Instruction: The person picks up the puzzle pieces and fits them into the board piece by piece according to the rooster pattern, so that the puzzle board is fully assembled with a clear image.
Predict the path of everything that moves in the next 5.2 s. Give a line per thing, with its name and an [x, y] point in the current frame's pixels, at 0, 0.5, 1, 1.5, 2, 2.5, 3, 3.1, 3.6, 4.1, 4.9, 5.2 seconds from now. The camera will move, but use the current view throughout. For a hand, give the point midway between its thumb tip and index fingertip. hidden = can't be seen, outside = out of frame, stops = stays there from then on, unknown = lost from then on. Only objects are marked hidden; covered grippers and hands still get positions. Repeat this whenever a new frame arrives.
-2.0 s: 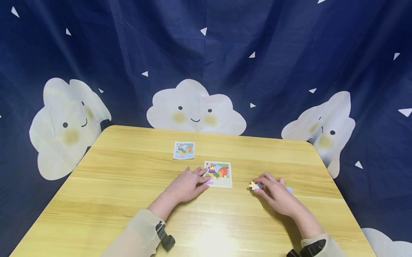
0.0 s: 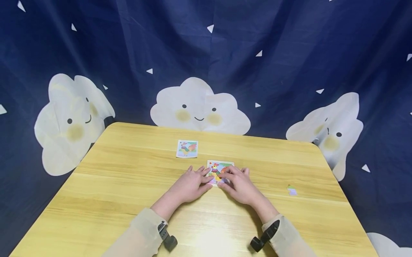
green and lavender puzzle piece: [292, 190] [292, 190] [292, 190] [292, 190] [292, 190] [292, 190] [292, 190] [292, 190] [292, 189] [290, 189] [280, 190] [275, 189]
right hand: [216, 182] [219, 181] [220, 182] [222, 181] [242, 182] [265, 184] [285, 188] [288, 189] [289, 188] [287, 190] [278, 190] [273, 189]

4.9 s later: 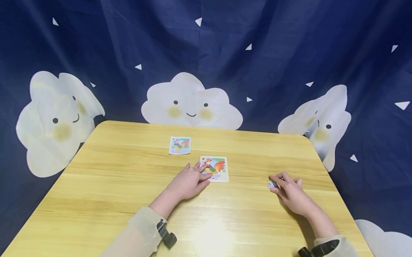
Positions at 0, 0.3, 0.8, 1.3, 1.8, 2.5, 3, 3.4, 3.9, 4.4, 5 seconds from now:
green and lavender puzzle piece: [272, 183] [267, 183] [242, 179] [224, 175] stops
right hand: [270, 184] [265, 183] [239, 179] [223, 176] stops

